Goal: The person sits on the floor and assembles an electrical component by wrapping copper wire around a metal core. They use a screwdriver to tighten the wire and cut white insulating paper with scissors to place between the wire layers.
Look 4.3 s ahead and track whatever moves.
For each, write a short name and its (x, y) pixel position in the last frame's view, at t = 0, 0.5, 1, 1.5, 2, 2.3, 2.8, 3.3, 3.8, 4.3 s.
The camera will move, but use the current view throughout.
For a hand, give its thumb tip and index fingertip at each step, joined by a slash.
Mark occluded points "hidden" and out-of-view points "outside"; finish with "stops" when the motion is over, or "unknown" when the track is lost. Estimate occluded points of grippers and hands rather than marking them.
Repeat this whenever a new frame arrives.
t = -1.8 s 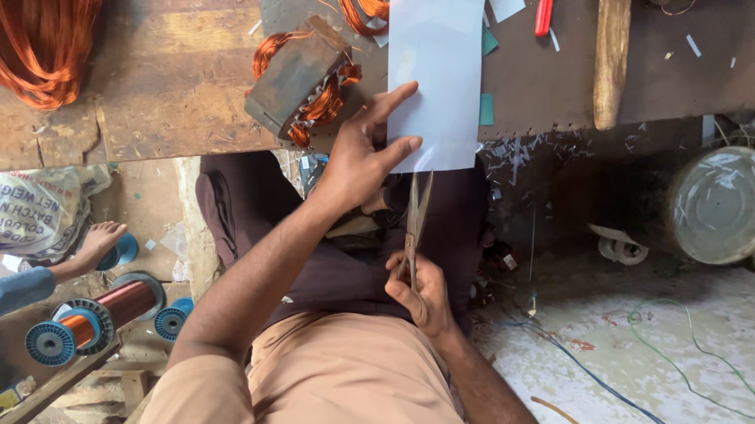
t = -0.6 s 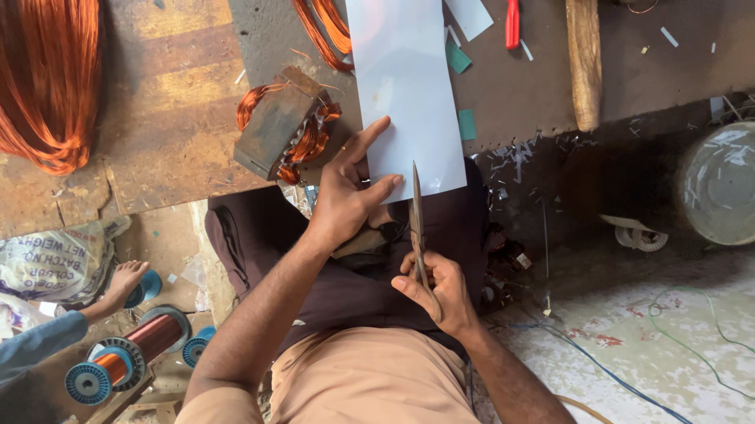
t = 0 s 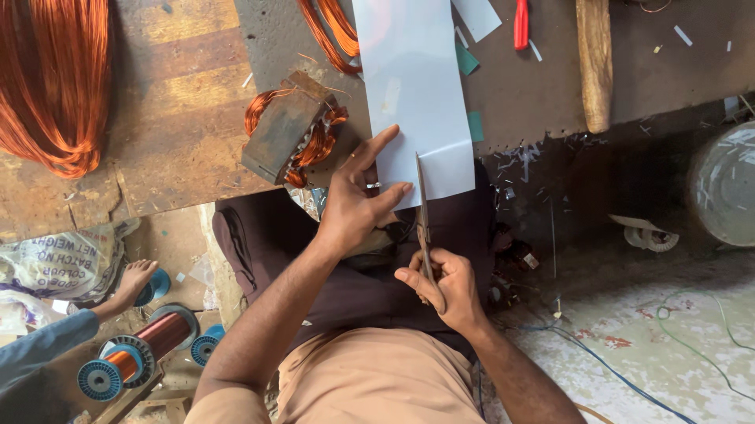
large metal scissors: (423, 236) (425, 235) (424, 222) (428, 229) (422, 202) (423, 208) (423, 204) (426, 205) (431, 206) (424, 180)
long white insulating paper: (414, 94) (410, 106) (407, 108) (415, 129) (405, 142) (403, 167) (403, 181) (413, 203) (418, 230) (417, 247)
left hand: (406, 191)/(394, 129) (412, 182)/(397, 111) (416, 196)/(400, 123) (415, 174)/(398, 99) (416, 197)/(398, 122) (417, 211)/(400, 136) (419, 196)/(402, 115) (425, 221)/(412, 141) (426, 217)/(421, 135) (423, 195)/(449, 155)
right hand: (402, 271)/(413, 276) (402, 274)/(413, 269) (400, 265)/(412, 266) (403, 270)/(410, 264) (402, 269)/(410, 263) (399, 270)/(404, 258) (404, 275)/(408, 263) (416, 268)/(415, 264) (415, 273)/(415, 261) (414, 283)/(418, 274)

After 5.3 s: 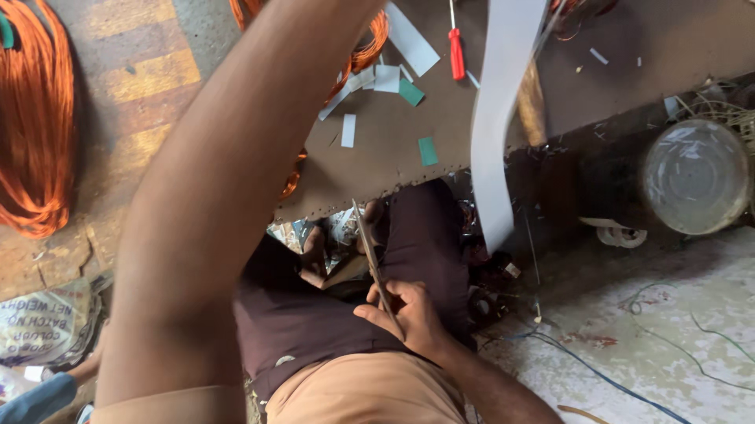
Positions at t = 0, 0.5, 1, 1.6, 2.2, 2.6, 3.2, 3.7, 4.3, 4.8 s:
large metal scissors: (374, 269) (386, 271) (442, 235) (453, 242) (443, 287) (445, 245) (430, 222) (485, 114) stops
long white insulating paper: hidden hidden (525, 37) (394, 211) (404, 225) (378, 179) (186, 71) (275, 114) (260, 97) (256, 102)
metal stator core with copper windings: (247, 182) (247, 182) (247, 182) (247, 182) (247, 182) (247, 182) (247, 182) (256, 214) (258, 205) (249, 206)
right hand: (359, 311)/(373, 308) (366, 303)/(379, 301) (402, 268)/(405, 254) (400, 267)/(410, 248) (408, 277)/(421, 255) (407, 272)/(413, 250) (388, 249)/(396, 221) (431, 137)/(440, 125) (434, 134)/(443, 123) (435, 132)/(443, 120)

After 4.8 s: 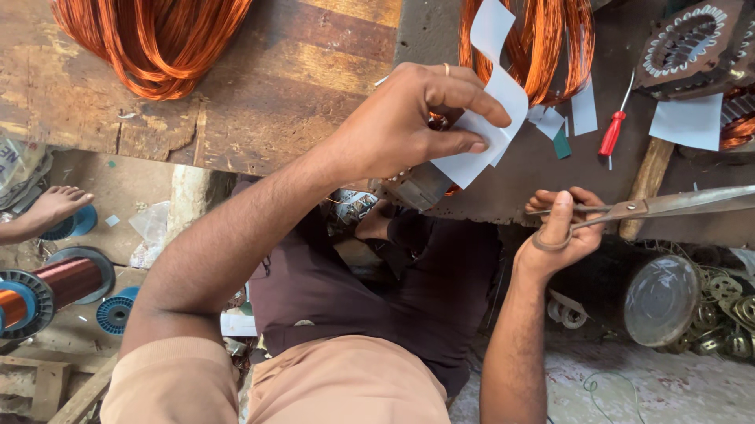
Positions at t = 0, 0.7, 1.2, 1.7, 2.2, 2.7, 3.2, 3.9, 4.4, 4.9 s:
large metal scissors: (631, 210) (629, 206) (627, 208) (622, 218) (483, 285) (451, 294) (449, 294) (446, 293) (449, 288) (452, 286)
long white insulating paper: (504, 92) (504, 83) (501, 92) (566, 145) (516, 135) (510, 143) (507, 144) (507, 141) (507, 148) (504, 158)
metal stator core with copper windings: (419, 183) (415, 179) (417, 182) (439, 161) stops
left hand: (483, 149)/(505, 120) (476, 149)/(497, 121) (479, 151)/(499, 126) (518, 242)/(540, 200) (489, 235)/(505, 191) (480, 235)/(503, 184) (480, 236)/(500, 185) (479, 235)/(501, 183) (475, 246)/(493, 193) (473, 257)/(492, 206)
right hand: (565, 196)/(575, 188) (562, 194)/(573, 183) (561, 195)/(574, 181) (556, 207)/(564, 195) (447, 311)/(448, 305) (417, 330)/(423, 319) (416, 327)/(424, 320) (415, 321)/(423, 322) (417, 315)/(425, 317) (418, 312)/(428, 313)

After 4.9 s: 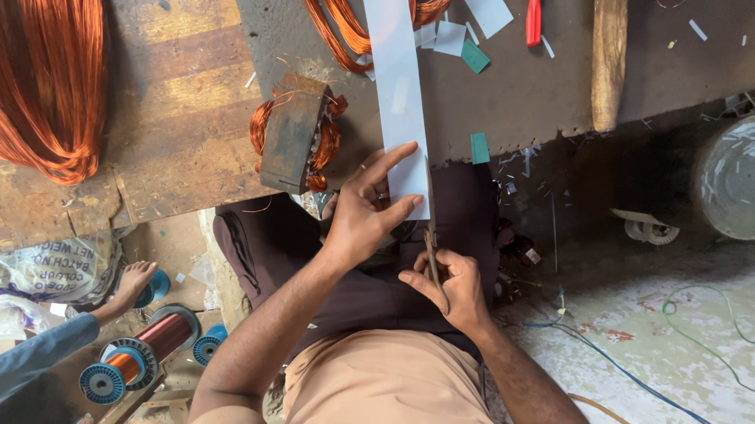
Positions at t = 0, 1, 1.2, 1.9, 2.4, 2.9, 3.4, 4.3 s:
large metal scissors: (432, 238) (432, 236) (432, 236) (428, 236) (435, 230) (436, 227) (438, 223) (441, 220)
long white insulating paper: (399, 94) (404, 135) (403, 132) (402, 155) (413, 181) (415, 190) (417, 218) (419, 234)
left hand: (417, 205)/(413, 147) (420, 207)/(413, 140) (421, 208)/(413, 142) (419, 197)/(412, 132) (427, 215)/(419, 141) (429, 227)/(424, 157) (430, 216)/(424, 142) (431, 213)/(433, 143)
right hand: (404, 275)/(419, 273) (405, 276)/(422, 274) (403, 277)/(419, 275) (403, 274)/(408, 266) (417, 267)/(420, 263) (416, 265)/(421, 262) (414, 269)/(423, 264) (415, 272)/(420, 268)

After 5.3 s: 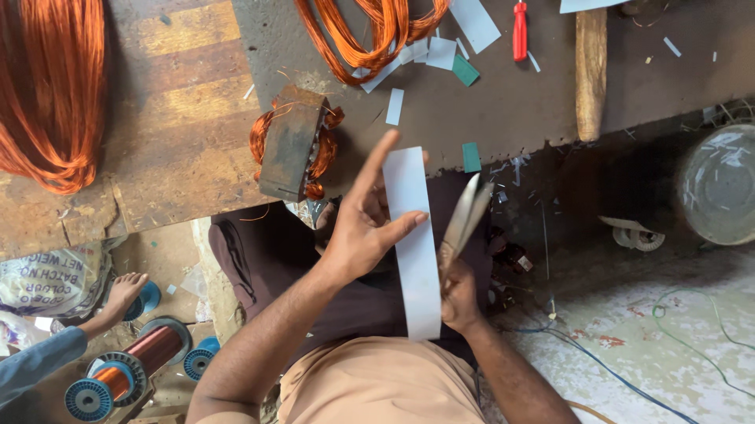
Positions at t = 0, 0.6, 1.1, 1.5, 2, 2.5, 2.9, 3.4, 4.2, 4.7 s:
large metal scissors: (448, 251) (500, 250) (479, 234) (406, 274) (400, 259) (399, 244) (420, 233) (444, 115) (447, 89) (450, 80)
long white insulating paper: (415, 245) (378, 210) (299, 258) (289, 239) (269, 233) (275, 217) (212, 176) (279, 28) (327, 50) (327, 41)
left hand: (425, 218)/(392, 135) (429, 290)/(438, 261) (391, 242)/(393, 219) (379, 219)/(380, 184) (375, 210)/(376, 173) (376, 197)/(376, 158) (310, 167)/(316, 127) (292, 148)/(319, 120) (302, 146)/(318, 111) (303, 149)/(328, 123)
right hand: (421, 288)/(419, 276) (447, 291)/(455, 262) (416, 269)/(423, 249) (374, 324)/(386, 287) (364, 312)/(380, 273) (367, 290)/(387, 280) (387, 269)/(398, 256) (405, 152)/(415, 147) (413, 123)/(422, 120) (414, 121)/(425, 118)

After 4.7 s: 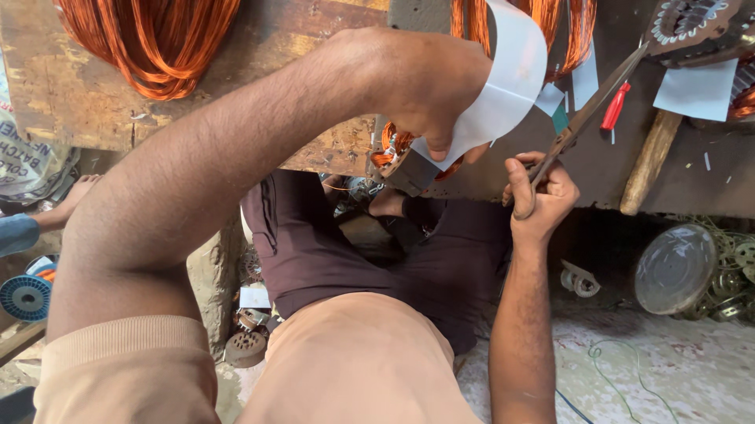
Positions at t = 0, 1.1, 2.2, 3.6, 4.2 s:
large metal scissors: (564, 140) (606, 154) (496, 269) (490, 268) (494, 264)
long white insulating paper: (514, 73) (487, 167) (597, 120) (583, 139) (572, 152)
left hand: (432, 159)/(466, 145) (485, 267)/(495, 209) (559, 220)/(612, 150) (553, 220)/(602, 149) (545, 235)/(590, 163)
right hand: (512, 161)/(519, 160) (539, 186)/(543, 183) (459, 305)/(469, 284) (453, 301)/(466, 289) (457, 296)/(473, 283)

